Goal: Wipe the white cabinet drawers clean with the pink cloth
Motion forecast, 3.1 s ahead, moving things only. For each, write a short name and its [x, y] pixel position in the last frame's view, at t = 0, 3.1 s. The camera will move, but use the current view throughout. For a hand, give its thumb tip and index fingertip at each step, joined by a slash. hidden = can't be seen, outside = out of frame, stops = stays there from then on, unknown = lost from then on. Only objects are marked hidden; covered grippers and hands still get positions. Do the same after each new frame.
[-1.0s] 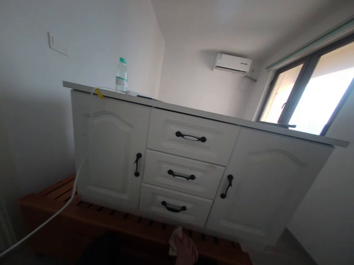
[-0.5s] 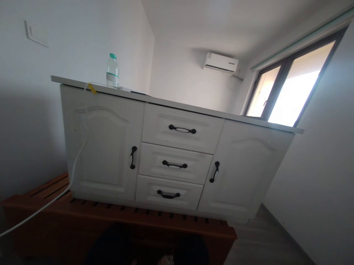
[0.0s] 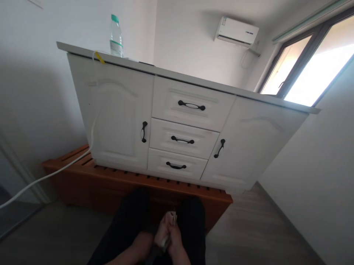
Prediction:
white drawer with black handle: [183, 140] [178, 170]
left hand: [153, 247]/[150, 247] [184, 184]/[187, 178]

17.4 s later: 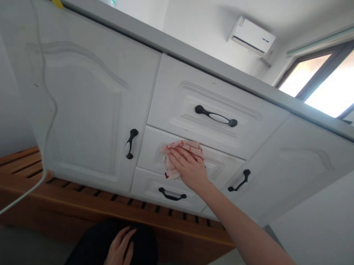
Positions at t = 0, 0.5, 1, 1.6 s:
pink cloth: [181, 157] [222, 182] [164, 155] [157, 172]
right hand: [181, 165]/[168, 153] [219, 187]/[212, 175] [161, 156]/[156, 144] [155, 179]/[144, 171]

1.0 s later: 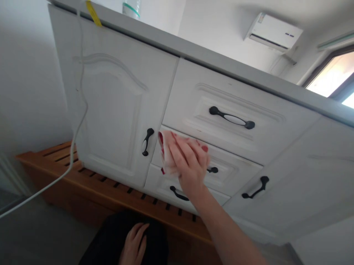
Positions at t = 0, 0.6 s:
pink cloth: [178, 153] [169, 170]
right hand: [175, 154]/[171, 142] [167, 177]/[157, 168]

